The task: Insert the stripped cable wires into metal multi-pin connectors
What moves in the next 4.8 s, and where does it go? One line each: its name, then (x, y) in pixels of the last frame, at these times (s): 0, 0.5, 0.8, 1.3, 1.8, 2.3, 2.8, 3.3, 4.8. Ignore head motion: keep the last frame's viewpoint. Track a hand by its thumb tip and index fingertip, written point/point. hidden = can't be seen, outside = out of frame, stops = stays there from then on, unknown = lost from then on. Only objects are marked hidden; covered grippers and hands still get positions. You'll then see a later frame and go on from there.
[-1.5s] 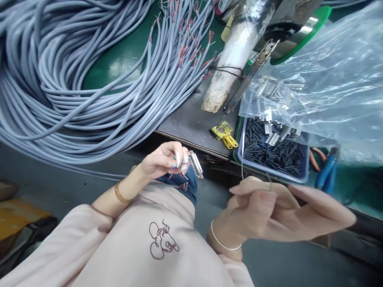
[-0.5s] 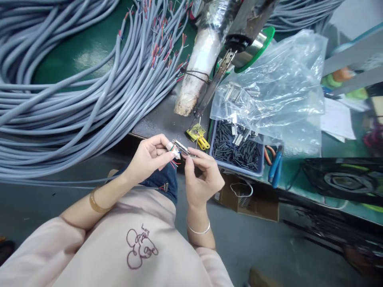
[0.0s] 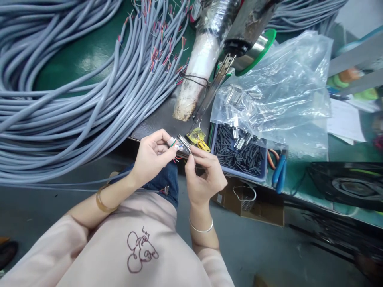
metal multi-pin connector: (184, 145) (188, 138) (189, 136) (188, 139) (189, 136) (189, 141) (194, 158) (188, 162) (185, 155)
grey cable with stripped coloured wires: (168, 148) (169, 145) (169, 144) (167, 146) (169, 143) (167, 147) (167, 166) (167, 172) (164, 165)
thin solder wire: (198, 139) (200, 132) (199, 131) (200, 131) (200, 131) (199, 134) (224, 159) (212, 160) (203, 149)
left hand: (182, 151)/(171, 149) (184, 141)/(176, 142) (186, 140)/(176, 141) (188, 145)/(175, 143) (186, 141)/(175, 141) (185, 147)/(176, 145) (185, 173)/(183, 164) (181, 177)/(186, 174) (176, 163)/(172, 159)
right hand: (189, 155)/(189, 160) (192, 150)/(192, 157) (192, 149)/(193, 155) (192, 151)/(192, 158) (192, 146)/(192, 152) (191, 151)/(191, 158) (242, 177)/(236, 172) (188, 170)/(183, 170) (193, 165)/(195, 168)

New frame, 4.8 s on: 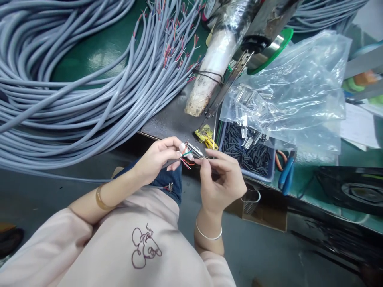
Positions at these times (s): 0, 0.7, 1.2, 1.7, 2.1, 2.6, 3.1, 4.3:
metal multi-pin connector: (195, 150) (194, 151) (195, 146) (198, 136) (200, 132) (198, 133) (198, 130) (190, 156)
grey cable with stripped coloured wires: (174, 159) (173, 159) (173, 155) (178, 142) (179, 138) (177, 139) (177, 138) (169, 163)
thin solder wire: (214, 144) (213, 144) (220, 145) (217, 138) (215, 133) (213, 127) (214, 124) hidden
left hand: (186, 157)/(182, 153) (189, 163)/(184, 157) (194, 160)/(182, 154) (193, 142)/(184, 141) (195, 137)/(188, 136) (195, 138)/(185, 138) (195, 136)/(188, 138) (175, 168)/(171, 164)
right hand: (202, 160)/(205, 163) (203, 159)/(205, 164) (215, 158)/(217, 163) (200, 149)/(201, 156) (202, 143)/(203, 150) (201, 145)/(202, 153) (200, 141)/(201, 147) unknown

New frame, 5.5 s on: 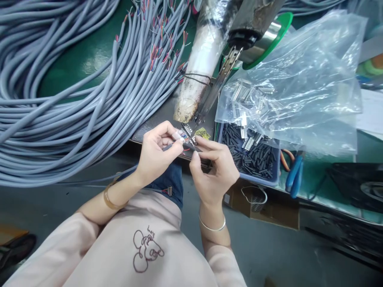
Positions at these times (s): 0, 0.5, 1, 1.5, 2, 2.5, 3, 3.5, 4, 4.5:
metal multi-pin connector: (190, 136) (189, 137) (189, 134) (188, 139) (202, 169) (191, 179) (192, 171) (189, 155) (187, 148) (189, 137)
grey cable with stripped coloured wires: (169, 146) (168, 148) (168, 146) (168, 148) (170, 175) (163, 180) (165, 178) (166, 160) (167, 156) (168, 146)
thin solder wire: hidden hidden hidden hidden (206, 154) (193, 158) hidden hidden hidden hidden
left hand: (186, 144)/(177, 142) (187, 145)/(177, 146) (186, 143)/(178, 145) (185, 149)/(178, 149) (185, 182)/(190, 170) (184, 188)/(176, 181) (188, 182)/(174, 176) (187, 165)/(171, 159) (182, 158)/(177, 157) (181, 145)/(180, 148)
right hand: (195, 152)/(194, 159) (194, 153)/(194, 160) (193, 148)/(193, 155) (192, 152)/(192, 160) (203, 161)/(205, 169) (194, 174)/(198, 179) (199, 180)/(197, 182) (198, 171)/(198, 169) (189, 160)/(189, 166) (191, 149)/(192, 154)

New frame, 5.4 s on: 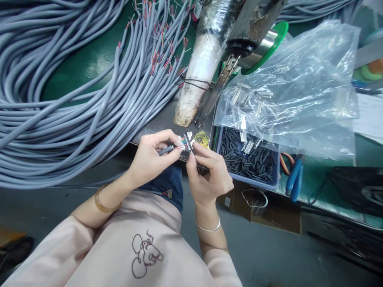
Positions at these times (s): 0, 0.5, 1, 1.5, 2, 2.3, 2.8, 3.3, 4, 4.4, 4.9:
metal multi-pin connector: (189, 142) (188, 147) (188, 141) (190, 136) (189, 146) (190, 163) (183, 174) (184, 169) (201, 181) (196, 168) (198, 162)
grey cable with stripped coloured wires: (168, 149) (165, 159) (166, 150) (167, 146) (166, 157) (164, 169) (162, 180) (159, 179) (171, 186) (172, 173) (175, 174)
thin solder wire: hidden hidden hidden hidden hidden (207, 162) (203, 167) (222, 186) (244, 208) (244, 215) (202, 147)
small black heat-shrink sleeve: hidden hidden hidden hidden hidden hidden hidden hidden (238, 154) (264, 163) (194, 175)
left hand: (182, 149)/(180, 151) (182, 161)/(177, 159) (180, 152)/(176, 154) (181, 148)/(178, 150) (178, 157)/(180, 158) (173, 170)/(178, 175) (173, 184)/(175, 186) (168, 173)/(168, 169) (183, 190)/(188, 186) (188, 177)/(182, 173) (192, 176)/(186, 174)
right hand: (190, 153)/(190, 160) (192, 158)/(193, 164) (189, 152)/(189, 158) (189, 149)/(189, 155) (195, 157)/(194, 162) (195, 173)/(192, 173) (183, 182)/(179, 186) unknown

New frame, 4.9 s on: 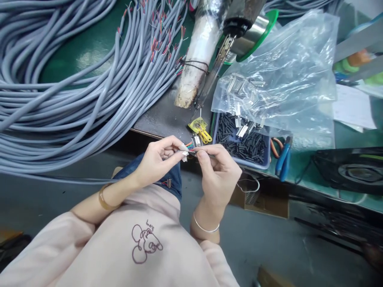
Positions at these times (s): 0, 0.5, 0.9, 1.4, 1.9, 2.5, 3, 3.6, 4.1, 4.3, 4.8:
metal multi-pin connector: (197, 142) (194, 145) (197, 148) (187, 145) (185, 143) (189, 148) (190, 149) (185, 142) (188, 128) (189, 124) (190, 117)
grey cable with stripped coloured wires: (176, 154) (172, 155) (171, 162) (165, 157) (164, 152) (169, 158) (171, 161) (165, 148) (168, 134) (170, 130) (171, 121)
thin solder wire: (200, 128) (201, 129) (204, 134) (199, 129) (206, 137) (208, 141) (210, 139) (202, 136) (197, 122) (198, 121) (198, 117)
left hand: (192, 154)/(186, 154) (188, 155)/(184, 156) (185, 165)/(186, 156) (183, 161)/(176, 159) (179, 154)/(174, 155) (177, 158)/(177, 166) (180, 160)/(182, 169) (183, 154)/(171, 150) (186, 140)/(172, 139) (186, 136)/(171, 135) (188, 126)/(175, 127)
right hand: (197, 149)/(193, 154) (199, 148)/(194, 156) (191, 152)/(196, 155) (193, 149)/(189, 145) (206, 154)/(205, 157) (192, 155)/(191, 159) (191, 155)/(191, 163) (213, 159)/(220, 158) (193, 146)/(196, 153) (194, 142)/(197, 149) (193, 136)/(195, 141)

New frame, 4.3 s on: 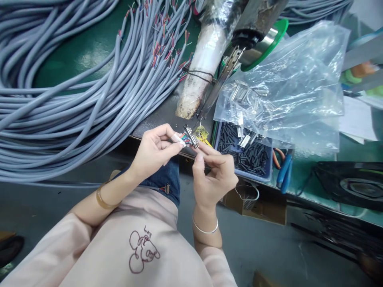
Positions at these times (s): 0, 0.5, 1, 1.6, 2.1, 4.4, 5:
metal multi-pin connector: (191, 136) (193, 127) (190, 127) (190, 129) (189, 131) (169, 211) (169, 211)
grey cable with stripped coloured wires: (171, 143) (173, 134) (171, 133) (170, 136) (168, 139) (136, 204) (136, 204)
left hand: (187, 147)/(172, 146) (190, 137)/(176, 137) (188, 137)/(174, 138) (190, 140)/(175, 140) (187, 142)/(175, 141) (104, 128)/(83, 130) unknown
right hand: (196, 154)/(198, 161) (194, 147)/(196, 152) (191, 145)/(193, 148) stops

